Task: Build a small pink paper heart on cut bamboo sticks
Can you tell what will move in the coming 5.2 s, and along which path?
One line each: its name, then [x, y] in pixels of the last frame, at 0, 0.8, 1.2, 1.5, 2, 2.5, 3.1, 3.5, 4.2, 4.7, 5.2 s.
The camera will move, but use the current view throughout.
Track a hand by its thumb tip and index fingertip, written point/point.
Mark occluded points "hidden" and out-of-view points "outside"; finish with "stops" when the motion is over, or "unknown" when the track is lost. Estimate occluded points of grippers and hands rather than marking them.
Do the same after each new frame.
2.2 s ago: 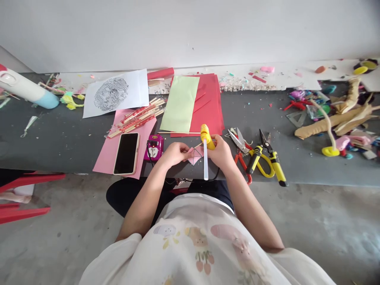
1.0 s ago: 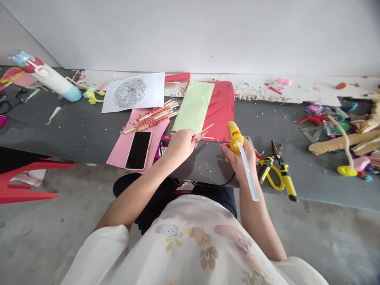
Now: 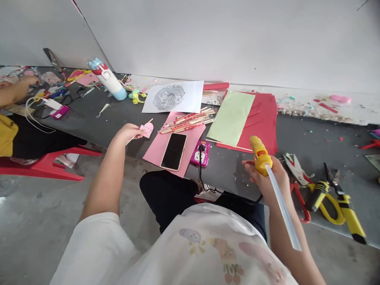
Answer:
yellow hot glue gun: [261, 156] [260, 155] [296, 161] [315, 166] [335, 176] [344, 179] [301, 167] [241, 157] [214, 151] [233, 154] [249, 156]
left hand: [149, 133]/[144, 132] [162, 125]/[162, 127] [212, 141]/[211, 146] [211, 144]/[213, 146] [240, 171]/[242, 173] [242, 184]/[244, 188] [218, 161]/[219, 164] [137, 128]/[138, 128] [135, 128]/[138, 128] [146, 120]/[147, 121] [188, 139]/[189, 139]
right hand: [244, 163]/[253, 158] [244, 162]/[255, 157] [263, 168]/[271, 164] [271, 171]/[277, 166] [283, 177]/[289, 173] [288, 180]/[295, 177] [266, 174]/[274, 169] [228, 169]/[237, 162] [215, 167]/[222, 159] [232, 168]/[237, 159] [243, 170]/[245, 161]

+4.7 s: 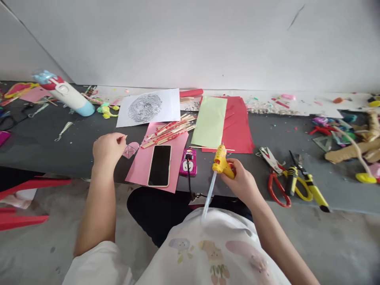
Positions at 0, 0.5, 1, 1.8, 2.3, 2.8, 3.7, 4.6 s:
yellow hot glue gun: [221, 162] [227, 161] [228, 159] [245, 174] [239, 163] [191, 122] [185, 124] [185, 124]
left hand: [124, 138]/[125, 138] [174, 153]/[175, 152] [178, 173]/[179, 170] [208, 152]/[212, 152] unknown
right hand: [222, 173]/[224, 163] [232, 173]/[231, 163] [234, 170]/[232, 159] [252, 185]/[249, 176] [244, 174]/[244, 164] [192, 130]/[196, 125] [228, 147]/[231, 143] [300, 187]/[303, 187]

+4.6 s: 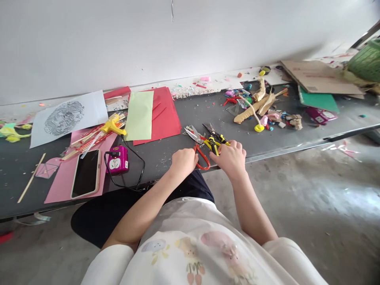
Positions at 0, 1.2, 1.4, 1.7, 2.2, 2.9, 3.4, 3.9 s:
scissors with red and yellow handles: [201, 146] [201, 145] [202, 143] [203, 143] [188, 137] [149, 134] [99, 135] [52, 135]
yellow and black pruning shears: [215, 139] [216, 140] [216, 140] [226, 139] [221, 137] [204, 135] [175, 134] [134, 134]
left hand: [196, 156]/[192, 159] [194, 158]/[192, 161] [195, 157]/[193, 163] [196, 151]/[198, 155] [179, 142]/[181, 148] [138, 143]/[142, 147] [86, 141]/[89, 144] [32, 138]/[30, 137]
right hand: [212, 152]/[219, 152] [217, 154]/[219, 152] [218, 155]/[220, 154] [226, 153]/[227, 154] [222, 151]/[224, 151] [204, 148]/[208, 148] [175, 147]/[181, 147] [134, 146]/[141, 144]

